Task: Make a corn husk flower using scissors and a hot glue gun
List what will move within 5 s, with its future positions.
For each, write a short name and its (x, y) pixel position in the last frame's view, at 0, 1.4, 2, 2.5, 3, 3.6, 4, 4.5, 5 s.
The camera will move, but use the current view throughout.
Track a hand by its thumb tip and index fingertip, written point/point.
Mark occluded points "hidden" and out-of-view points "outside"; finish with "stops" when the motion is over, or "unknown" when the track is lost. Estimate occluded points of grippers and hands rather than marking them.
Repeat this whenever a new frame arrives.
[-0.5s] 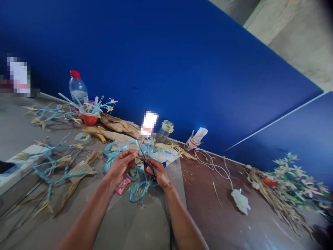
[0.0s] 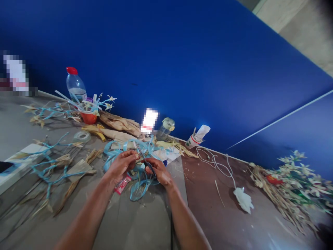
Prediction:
black-handled scissors: (146, 163) (138, 171) stops
small corn husk piece: (136, 150) (137, 157) (142, 157) (141, 159) (143, 156) stops
left hand: (140, 156)/(137, 159) (139, 156)/(136, 160) (141, 158)/(138, 161) (142, 159)/(139, 163) (143, 156)/(141, 154) (144, 157)/(143, 153) (141, 154)/(139, 160) (141, 152)/(141, 152) (141, 154)/(139, 158)
right hand: (145, 167)/(140, 164) (139, 176)/(138, 164) (148, 159)/(143, 150) (144, 159)/(140, 160) (146, 156)/(144, 159) stops

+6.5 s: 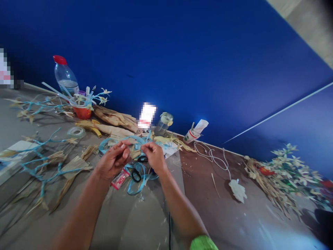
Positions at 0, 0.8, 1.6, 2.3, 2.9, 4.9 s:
small corn husk piece: (129, 145) (120, 144) (124, 144) (130, 146) (134, 149) (143, 145)
light blue ribbon: (134, 156) (130, 151) (136, 150) (137, 148) (136, 148) (130, 158)
left hand: (127, 146)/(130, 144) (119, 143)/(119, 142) (125, 144)/(125, 144) (130, 147)/(130, 147) (135, 148)/(137, 144) (142, 150)/(142, 146)
right hand: (142, 148)/(141, 150) (135, 145)/(133, 148) (147, 138)/(145, 140) (150, 135)/(145, 132) (147, 142)/(144, 140) (145, 145)/(142, 145)

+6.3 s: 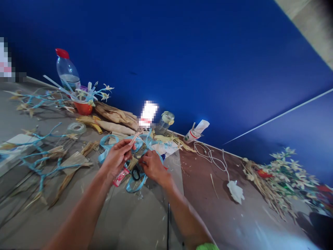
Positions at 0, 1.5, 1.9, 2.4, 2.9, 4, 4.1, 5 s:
small corn husk piece: (134, 140) (140, 143) (140, 146) (141, 146) (139, 147) (142, 143) (142, 142) (139, 141)
left hand: (134, 145)/(134, 144) (140, 147)/(141, 147) (141, 148)/(141, 149) (143, 148)/(141, 150) (140, 147)/(139, 151) (141, 148)/(139, 152) (140, 147)/(138, 150) (138, 146)/(137, 148)
right hand: (141, 163)/(138, 163) (146, 145)/(140, 147) (145, 144)/(140, 145) (145, 144)/(140, 144) (144, 144)/(140, 143) (145, 140)/(144, 145) (147, 140)/(145, 144) (166, 171)/(168, 163)

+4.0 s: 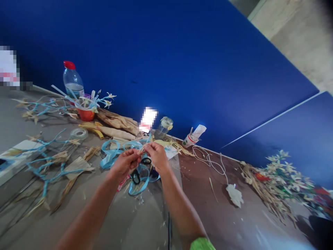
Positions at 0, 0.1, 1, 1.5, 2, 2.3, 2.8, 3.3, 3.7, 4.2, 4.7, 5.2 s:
small corn husk piece: (144, 148) (143, 147) (140, 145) (140, 145) (141, 146) (149, 152) (152, 157) (140, 145) (138, 143) (141, 146) stops
blue hot glue gun: (156, 174) (156, 174) (156, 174) (159, 172) (162, 170) (163, 170) (181, 157) (180, 160) (159, 162) (157, 163) (156, 164) (153, 164)
light blue ribbon: (131, 160) (131, 160) (131, 160) (137, 157) (136, 173) stops
left hand: (142, 152)/(140, 156) (141, 151)/(139, 155) (140, 151)/(138, 153) (139, 151)/(138, 152) (140, 151)/(139, 153) (147, 157)/(145, 158) (149, 160)/(147, 163) (141, 150)/(139, 152) (138, 149)/(136, 149) (141, 151)/(139, 152) stops
right hand: (146, 144)/(145, 149) (148, 145)/(146, 148) (166, 175)/(168, 167) (148, 160)/(144, 158) (164, 180)/(164, 172) (164, 180)/(163, 169) (179, 169)/(184, 157) (175, 168)/(165, 162) (153, 170)/(151, 169) unknown

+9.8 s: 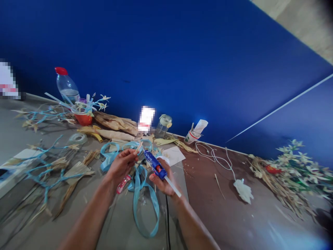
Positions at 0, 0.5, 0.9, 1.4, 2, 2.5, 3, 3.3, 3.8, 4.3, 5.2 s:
blue hot glue gun: (155, 166) (148, 188) (155, 171) (158, 175) (162, 176) (162, 176) (162, 176) (162, 176) (162, 176) (162, 176) hidden
left hand: (140, 152)/(137, 154) (137, 151)/(135, 154) (137, 151)/(135, 155) (137, 151)/(136, 155) (140, 154)/(138, 156) (141, 154)/(139, 158) (143, 155)/(140, 161) (143, 155)/(139, 160) (145, 156)/(141, 160) (142, 154)/(141, 161) (140, 155)/(136, 158)
right hand: (150, 175)/(154, 173) (154, 194)/(153, 187) (155, 178)/(158, 173) (164, 183)/(162, 175) (158, 162)/(155, 160) (142, 154)/(140, 153) (142, 155)/(142, 154) (143, 155)/(143, 154) (142, 154)/(144, 155) (142, 153)/(144, 156) (141, 155)/(143, 153)

